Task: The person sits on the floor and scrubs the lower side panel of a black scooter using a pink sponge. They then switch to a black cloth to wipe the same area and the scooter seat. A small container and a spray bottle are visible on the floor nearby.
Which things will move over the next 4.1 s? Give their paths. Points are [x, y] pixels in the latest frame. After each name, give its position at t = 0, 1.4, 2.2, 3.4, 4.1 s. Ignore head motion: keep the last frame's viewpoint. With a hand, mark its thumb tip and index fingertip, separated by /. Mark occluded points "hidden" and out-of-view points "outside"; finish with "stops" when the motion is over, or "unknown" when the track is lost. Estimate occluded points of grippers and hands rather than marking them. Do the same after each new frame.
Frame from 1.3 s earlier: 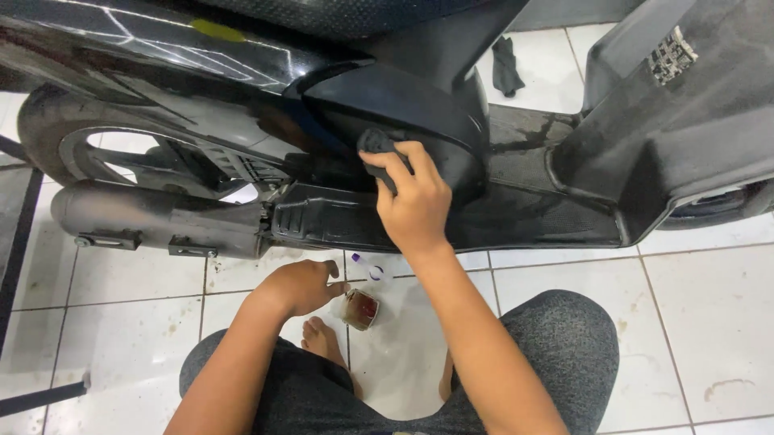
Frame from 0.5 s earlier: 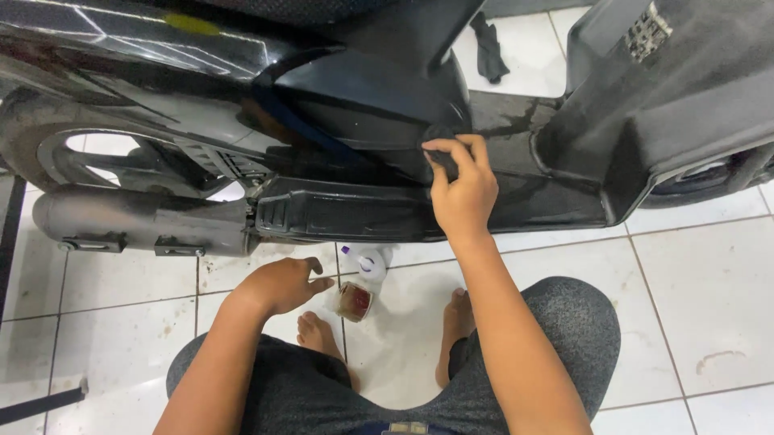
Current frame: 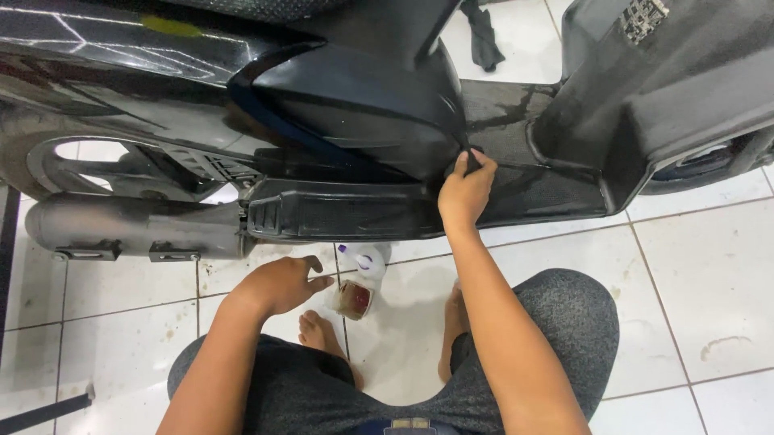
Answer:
small black wiping cloth: [470, 162] [401, 169] [410, 170] [395, 186] [468, 174]
left hand: [327, 278]/[315, 273] [323, 281]/[312, 274] [309, 286]/[299, 279] [316, 279]/[308, 273] [319, 281]/[311, 274]
right hand: [465, 156]/[472, 157] [401, 175]/[389, 171] [405, 167]/[402, 168] [394, 195]/[389, 189] [466, 166]/[468, 167]

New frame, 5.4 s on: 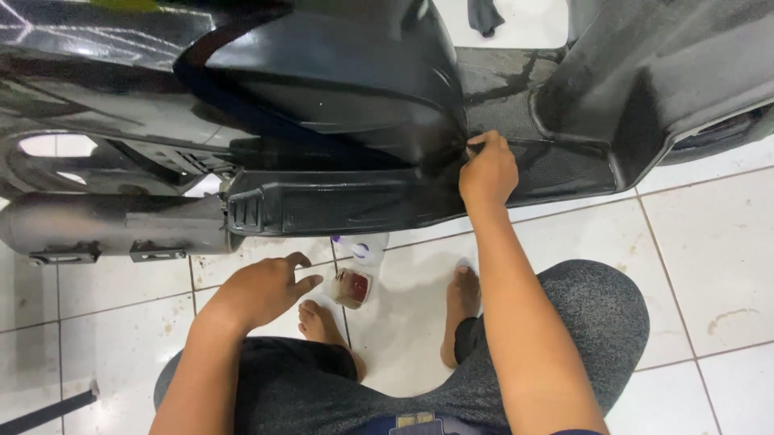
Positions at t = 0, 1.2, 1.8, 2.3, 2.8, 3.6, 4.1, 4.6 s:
small black wiping cloth: [474, 150] [500, 171] [502, 160] [497, 157] [443, 179] [353, 188] [275, 195] hidden
left hand: [313, 278]/[303, 268] [302, 286]/[292, 275] [309, 284]/[302, 270] [303, 286]/[297, 273] [310, 281]/[302, 270] [315, 289]/[301, 281] [301, 299]/[294, 286] [307, 300]/[294, 295]
right hand: [474, 152]/[474, 149] [498, 179]/[501, 175] [498, 164]/[503, 162] [497, 164]/[503, 162] [441, 181]/[448, 178] [273, 191]/[264, 190] [288, 199]/[275, 195] [241, 214]/[237, 217]

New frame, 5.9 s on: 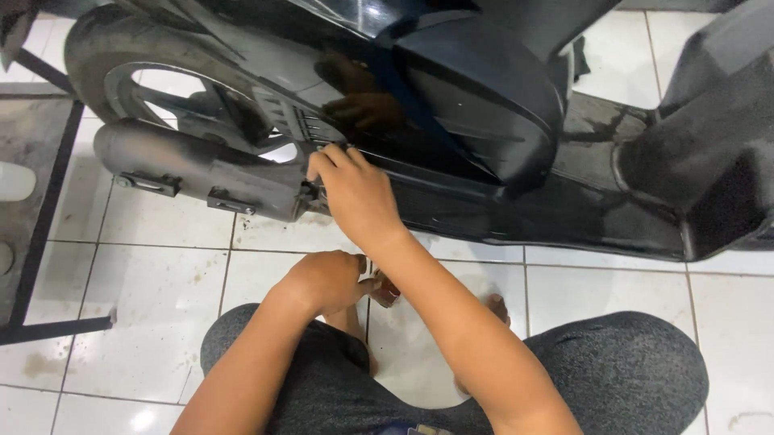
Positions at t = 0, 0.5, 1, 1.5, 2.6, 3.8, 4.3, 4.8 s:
small black wiping cloth: hidden [343, 205] [399, 211] [391, 189] [397, 181] [365, 192] [355, 199] [420, 180]
right hand: [330, 179]/[318, 178] [349, 212]/[336, 207] [389, 211]/[388, 205] [386, 195]/[382, 186] [396, 192]/[390, 185] [365, 203]/[356, 192] [358, 209]/[346, 196] [409, 184]/[413, 179]

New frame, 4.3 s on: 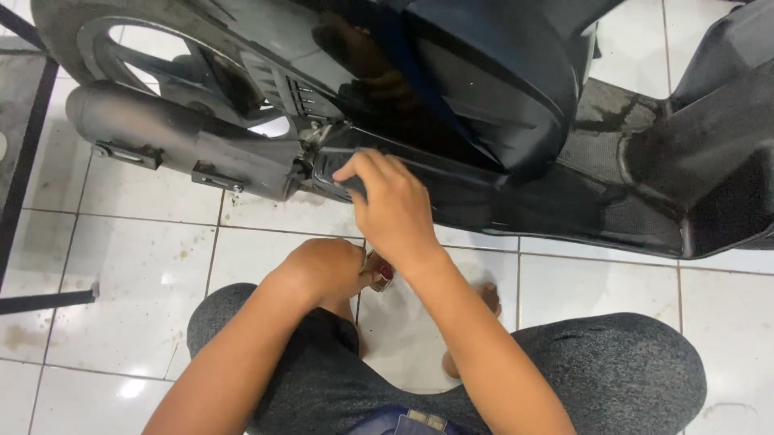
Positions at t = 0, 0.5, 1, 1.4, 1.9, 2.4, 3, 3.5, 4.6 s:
small black wiping cloth: [353, 184] [422, 167] [449, 177] [465, 189] [445, 187] [518, 199] [535, 192] [541, 191] [422, 173]
right hand: [355, 194]/[343, 180] [411, 171]/[415, 165] [436, 175]/[442, 171] [455, 191]/[458, 186] [437, 195]/[439, 189] [510, 197]/[515, 197] [535, 194]/[536, 192] [543, 196]/[549, 192] [416, 177]/[423, 169]

